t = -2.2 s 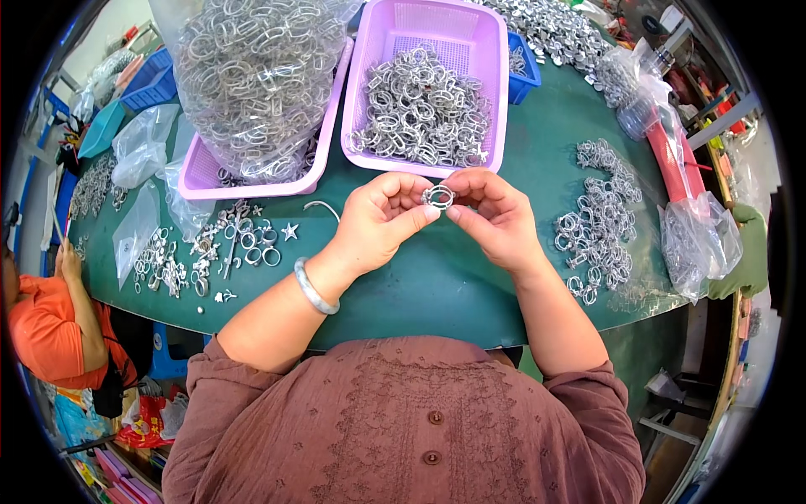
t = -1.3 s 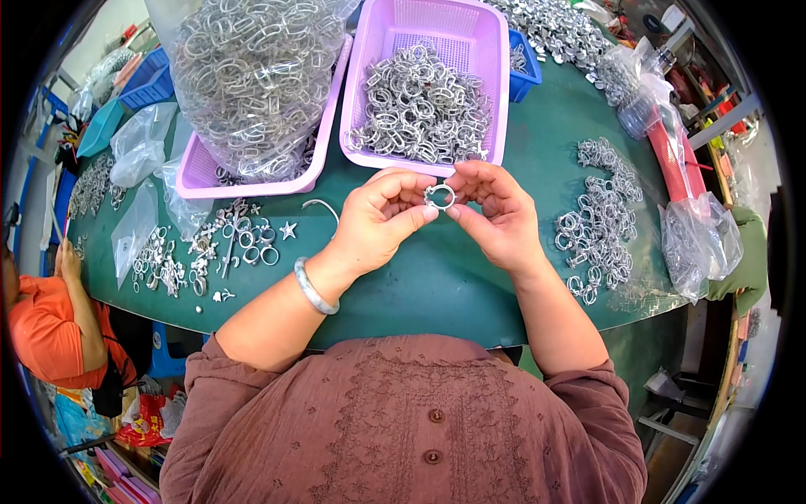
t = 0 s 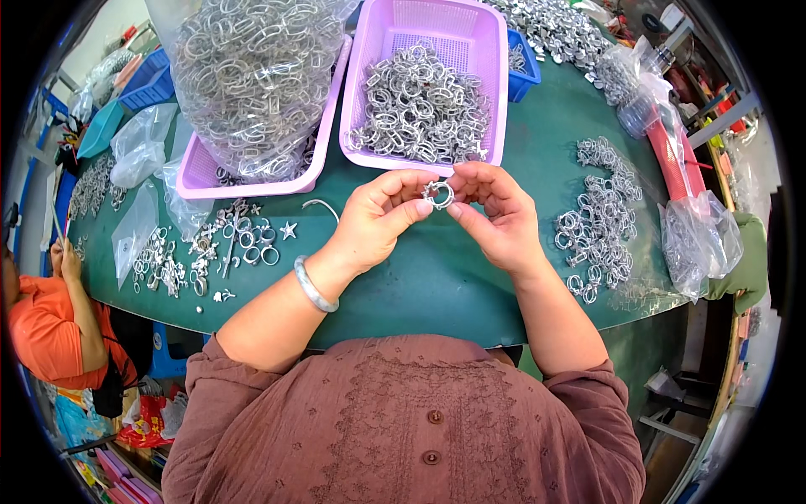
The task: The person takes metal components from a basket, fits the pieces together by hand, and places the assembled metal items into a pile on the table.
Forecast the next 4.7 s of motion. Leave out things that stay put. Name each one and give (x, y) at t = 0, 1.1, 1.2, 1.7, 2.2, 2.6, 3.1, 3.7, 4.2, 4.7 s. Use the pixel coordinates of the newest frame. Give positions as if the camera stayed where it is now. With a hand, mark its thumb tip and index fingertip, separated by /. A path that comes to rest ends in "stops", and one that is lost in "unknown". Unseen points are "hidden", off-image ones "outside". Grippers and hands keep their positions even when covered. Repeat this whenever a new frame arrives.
silver metal ring with star ornament: (438, 194) (435, 195) (434, 196) (433, 204) (433, 204) (435, 218) (537, 48) hidden hidden hidden
left hand: (429, 205)/(437, 176) (420, 195)/(437, 181) (420, 195)/(439, 183) (420, 197)/(441, 186) (420, 199)/(440, 189) (422, 210)/(443, 202) (428, 213)/(442, 209) unknown
right hand: (456, 208)/(458, 168) (459, 204)/(452, 189) (458, 205)/(452, 189) (450, 210)/(448, 199) (451, 212)/(447, 205) (456, 224)/(450, 217) (541, 50)/(540, 50) (588, 164)/(582, 154) (607, 166)/(604, 160) (604, 185)/(600, 178)

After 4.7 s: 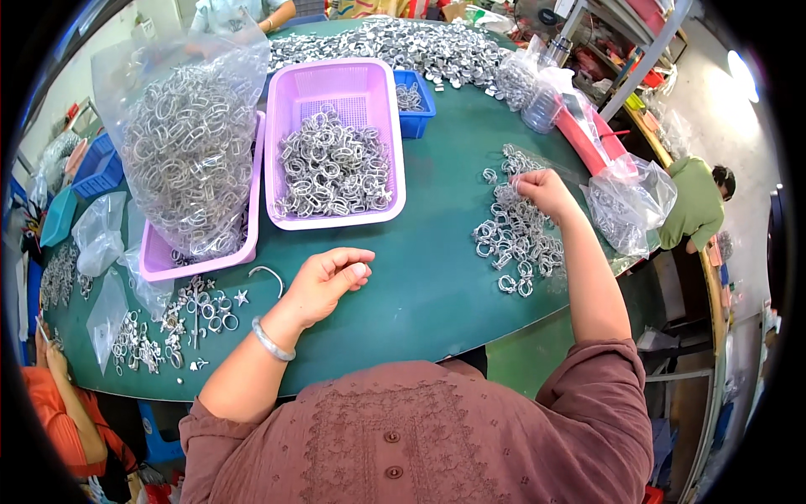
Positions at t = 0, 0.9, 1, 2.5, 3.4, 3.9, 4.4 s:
silver metal ring with star ornament: (515, 183) (421, 215) (410, 220) (359, 244) (358, 242) (356, 241) (392, 180)
left hand: (361, 268)/(372, 257) (364, 269)/(368, 240) (364, 268)/(367, 238) (354, 258)/(352, 237) (354, 260)/(354, 235) (351, 257)/(352, 236) (350, 264)/(347, 233)
right hand: (515, 187)/(510, 182) (424, 210)/(410, 203) (413, 215)/(399, 207) (372, 252)/(361, 231) (371, 250)/(360, 230) (371, 249)/(359, 231) (394, 182)/(391, 163)

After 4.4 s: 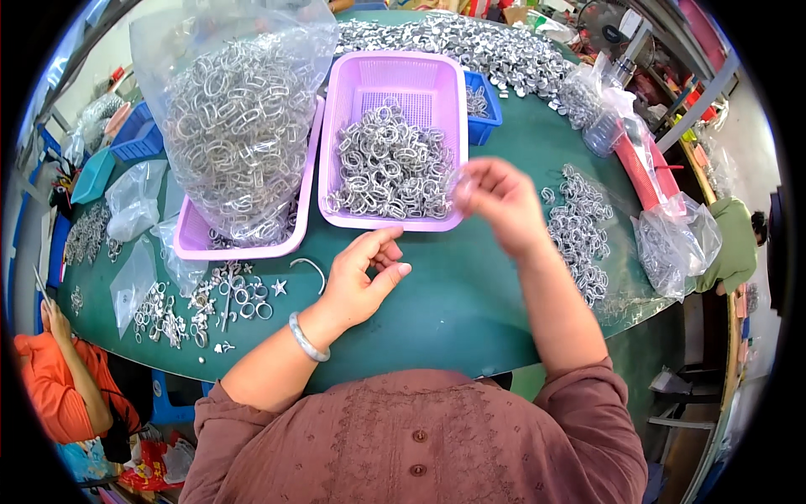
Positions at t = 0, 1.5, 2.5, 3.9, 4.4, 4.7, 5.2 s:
left hand: (402, 269)/(404, 236) (408, 266)/(407, 232) (400, 253)/(404, 234) stops
right hand: (462, 192)/(461, 171) (431, 248)/(424, 216) (422, 255)/(414, 226) stops

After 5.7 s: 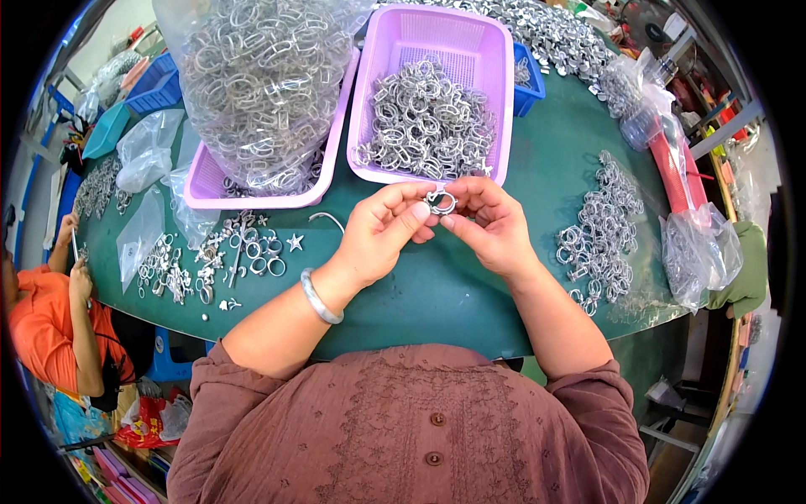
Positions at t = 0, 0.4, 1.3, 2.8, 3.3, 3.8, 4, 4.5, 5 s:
left hand: (424, 210)/(436, 189) (424, 212)/(430, 184) (427, 215)/(431, 175) (411, 204)/(431, 211) (414, 208)/(428, 204) (429, 219)/(430, 196) (426, 219)/(428, 192) (434, 221)/(438, 190) (437, 217)/(443, 188)
right hand: (448, 220)/(449, 188) (452, 218)/(450, 185) (454, 218)/(458, 173) (453, 218)/(453, 180) (456, 212)/(448, 196) (449, 220)/(451, 183) (447, 220)/(448, 181) (450, 224)/(449, 193) (457, 218)/(457, 191)

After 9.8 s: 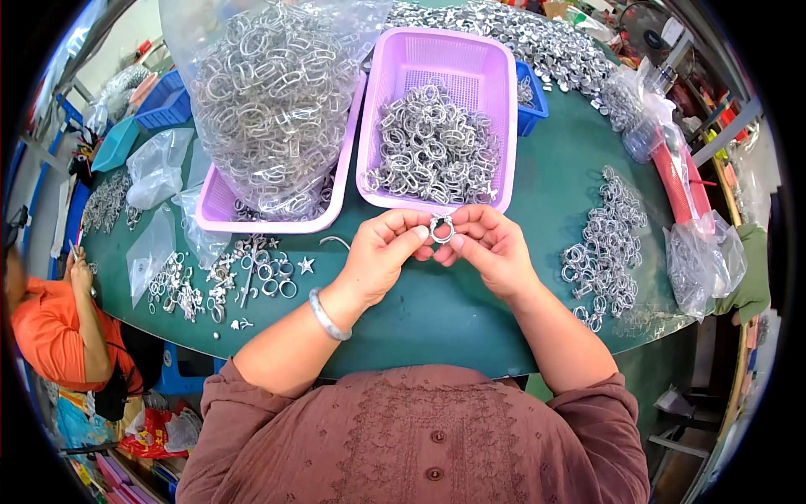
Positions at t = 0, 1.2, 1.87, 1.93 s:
left hand: (424, 232)/(430, 219) (435, 239)/(438, 224) (437, 241)/(436, 215) (437, 246)/(434, 217)

